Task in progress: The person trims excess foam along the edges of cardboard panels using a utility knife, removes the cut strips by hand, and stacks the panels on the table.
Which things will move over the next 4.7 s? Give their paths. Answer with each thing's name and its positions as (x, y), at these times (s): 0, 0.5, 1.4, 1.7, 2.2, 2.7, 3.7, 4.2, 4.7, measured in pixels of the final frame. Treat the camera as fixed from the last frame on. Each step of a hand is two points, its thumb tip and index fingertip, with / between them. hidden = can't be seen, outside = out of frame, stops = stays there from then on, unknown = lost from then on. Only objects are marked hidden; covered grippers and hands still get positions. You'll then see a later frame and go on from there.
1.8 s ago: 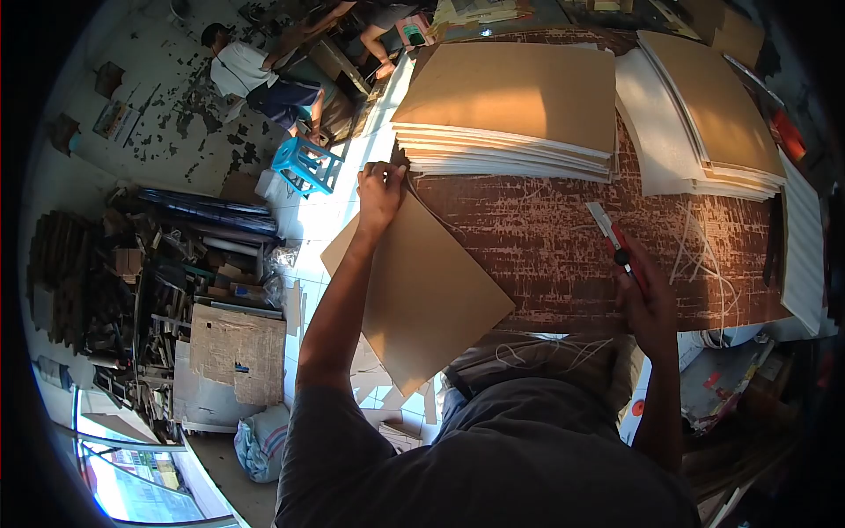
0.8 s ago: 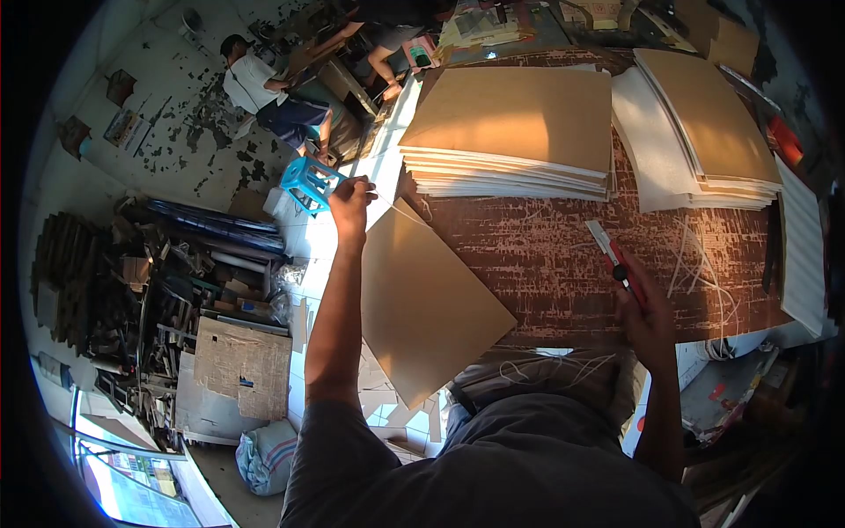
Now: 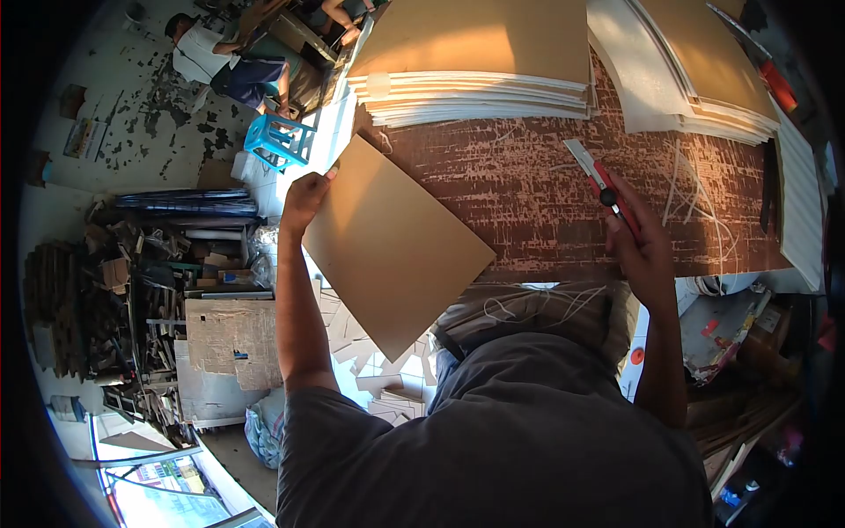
foam-backed cardboard panel: (392, 244) (357, 234) (358, 268) (397, 254) (418, 251) (408, 256) (400, 263) (393, 261) (387, 258)
red utility knife: (605, 190) (605, 191) (602, 189) (602, 190) (606, 193) (605, 194) (469, 184) (379, 148) (380, 153)
left hand: (333, 172)/(327, 192) (277, 237)/(289, 234) (328, 354)/(328, 324) (393, 344)/(407, 328) (438, 337)/(449, 321) (439, 335)/(462, 318) (398, 190)/(368, 165) unknown
right hand: (610, 219)/(612, 175) (613, 220)/(613, 176) (610, 218)/(611, 177) (609, 220)/(609, 180) (612, 223)/(613, 181) (614, 222)/(618, 179) (493, 209)/(472, 168) (390, 157)/(379, 138) (394, 157)/(378, 139)

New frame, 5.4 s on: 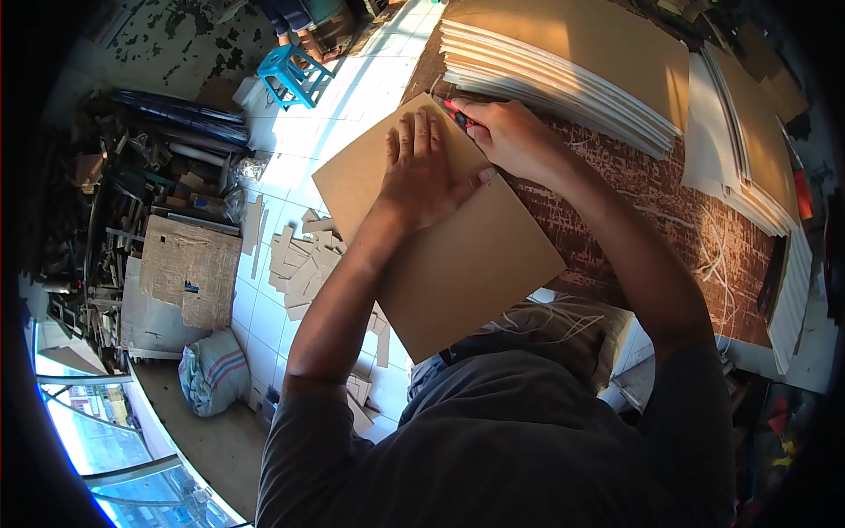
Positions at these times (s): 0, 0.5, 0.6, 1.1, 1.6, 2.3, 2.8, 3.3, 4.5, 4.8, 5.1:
red utility knife: (459, 117) (496, 157) (504, 163) (518, 176) (526, 182) (567, 237) (568, 240) (578, 259) (595, 304) (632, 291) (646, 287)
thin white foam strip: (437, 90) (437, 90) (437, 90) (437, 90) (437, 90) (437, 90) (437, 90) (437, 90) (437, 90) (557, 177) (607, 165)
left hand: (485, 176)/(428, 115) (485, 177)/(427, 114) (485, 177)/(428, 115) (491, 182)/(428, 117) (507, 226)/(448, 133) (512, 227)/(450, 130) unknown
right hand: (472, 121)/(451, 95) (513, 170)/(494, 137) (518, 176)/(497, 136) (538, 196)/(518, 157) (543, 201)/(526, 168) (581, 262)/(569, 218) (585, 269)/(572, 227) (597, 298)/(584, 252) (616, 353)/(610, 300) (633, 331)/(639, 282) (647, 320)/(660, 277)

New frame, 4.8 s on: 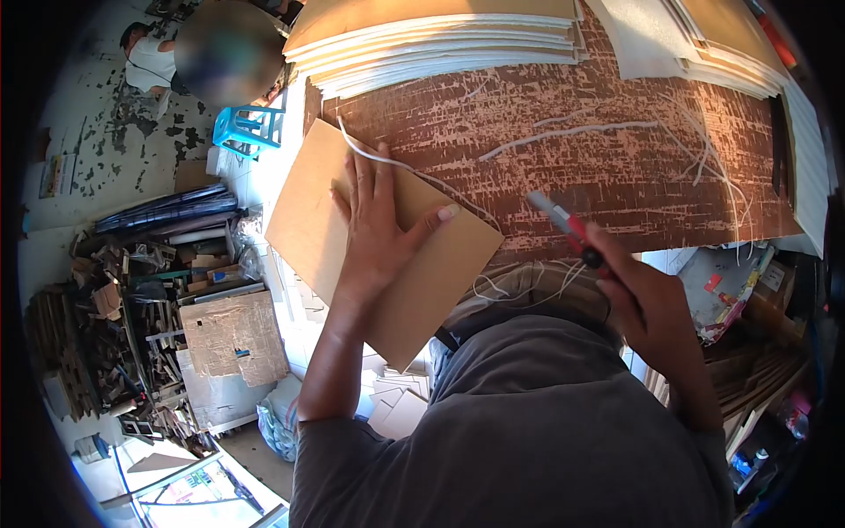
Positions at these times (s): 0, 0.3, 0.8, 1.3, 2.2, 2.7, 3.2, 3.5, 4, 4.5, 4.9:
foam-backed cardboard panel: (379, 240) (377, 241) (380, 241) (380, 241) (380, 241) (380, 241) (380, 241) (377, 236) (367, 227) (352, 201) (353, 211)
red utility knife: (584, 242) (606, 227) (620, 221) (631, 221) (666, 221) (690, 222) (688, 244) (666, 219) (645, 217) (612, 212) (599, 208)
thin white foam strip: (408, 168) (452, 126) (458, 126) (468, 123) (503, 140) (545, 91) (561, 87) stops
left hand: (449, 214)/(380, 145) (448, 208)/(423, 138) (443, 154)/(446, 128) (456, 129)/(444, 118) (505, 141)/(496, 127) (547, 90)/(539, 86) (411, 120)/(415, 84) (275, 180)/(261, 179) (251, 241)/(263, 233) (279, 296)/(289, 279) (282, 307)/(290, 297)
right hand: (604, 287)/(587, 230) (618, 268)/(621, 209) (625, 259)/(636, 205) (634, 259)/(645, 208) (662, 259)/(678, 213) (684, 257)/(705, 214) (679, 278)/(683, 245) (661, 260)/(664, 219) (641, 257)/(645, 215) (613, 251)/(613, 209) (603, 246)/(605, 202)

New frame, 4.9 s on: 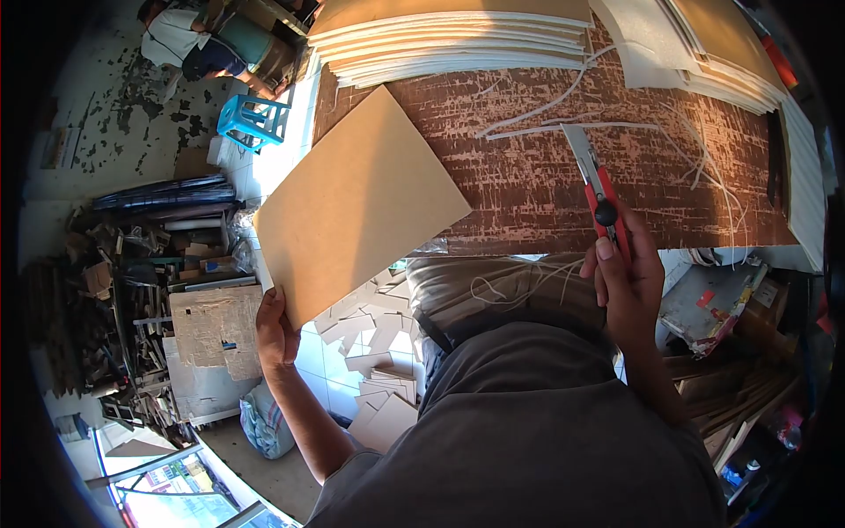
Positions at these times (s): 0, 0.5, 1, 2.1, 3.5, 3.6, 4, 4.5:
foam-backed cardboard panel: (357, 202) (358, 201) (363, 201) (338, 203) (388, 198) (387, 201) (397, 196) (394, 198)
red utility knife: (602, 202) (603, 203) (590, 208) (609, 200) (610, 217) (610, 216) (604, 211) (601, 206)
left hand: (277, 291)/(287, 282) (264, 262)/(253, 255) (383, 120)/(365, 95) (303, 92)/(300, 88) (503, 253)/(486, 212) (502, 253)/(484, 207) (449, 167)/(443, 116) (452, 161)/(437, 114)
right hand: (606, 237)/(608, 198) (609, 241)/(610, 200) (594, 253)/(607, 197) (612, 244)/(626, 189) (615, 261)/(628, 209) (612, 261)/(624, 208) (606, 256)/(620, 201) (605, 249)/(616, 195)

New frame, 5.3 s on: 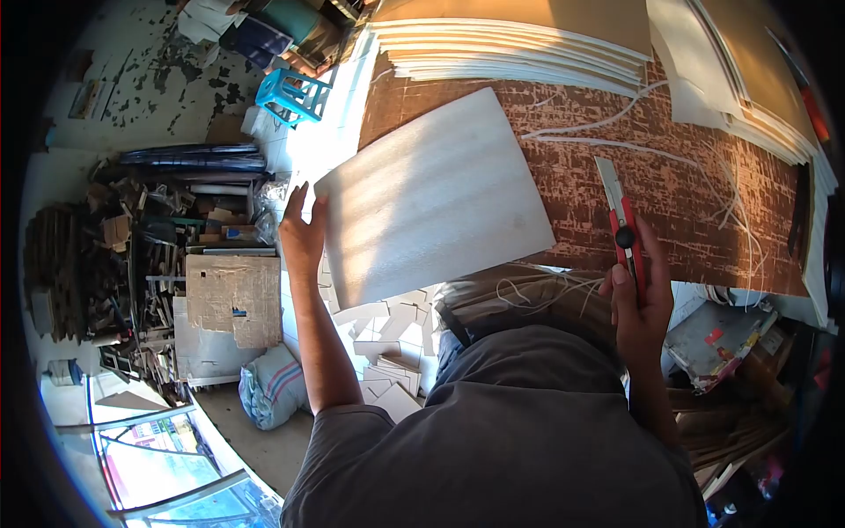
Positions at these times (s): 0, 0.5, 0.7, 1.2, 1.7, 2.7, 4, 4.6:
foam-backed cardboard panel: (434, 198) (418, 207) (412, 213) (411, 212) (401, 191) (594, 217) hidden hidden
red utility knife: (623, 228) (619, 228) (620, 231) (631, 230) (638, 206) hidden (639, 169) (639, 169)
left hand: (321, 197)/(305, 184) (299, 200)/(290, 181) (281, 199)/(280, 179) (270, 198)/(273, 196) (211, 228)/(211, 221) (315, 164)/(330, 156) (429, 168)/(443, 154) (430, 173)/(444, 157)
right hand: (621, 267)/(637, 217) (616, 268)/(634, 220) (618, 270)/(634, 222) (628, 272)/(644, 222) (642, 241)/(650, 201) (715, 251)/(694, 223) (821, 285)/(806, 302) (822, 285)/(807, 300)

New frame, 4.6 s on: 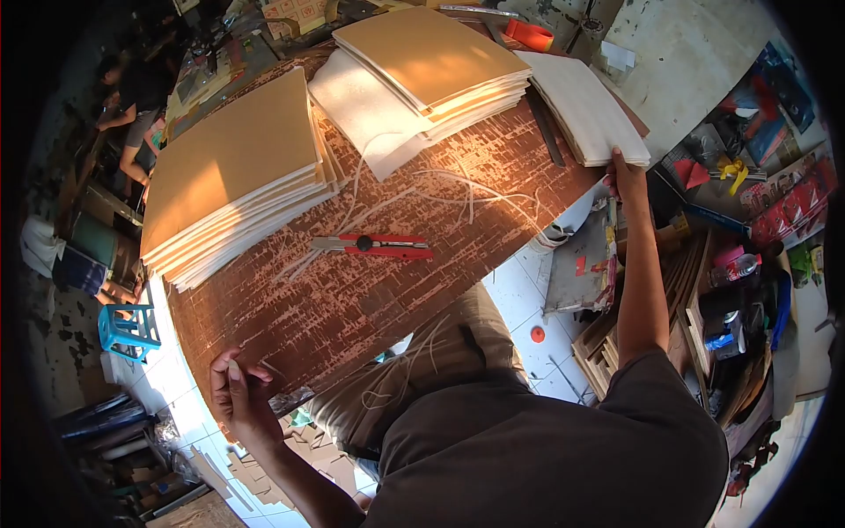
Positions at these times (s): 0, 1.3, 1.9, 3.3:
left hand: (229, 366)/(232, 348) (235, 378)/(237, 359) (231, 372)/(233, 354) (250, 365)/(247, 349)
right hand: (614, 146)/(611, 169) (570, 137)/(578, 133) (578, 131)/(583, 130) (298, 189)/(278, 143)

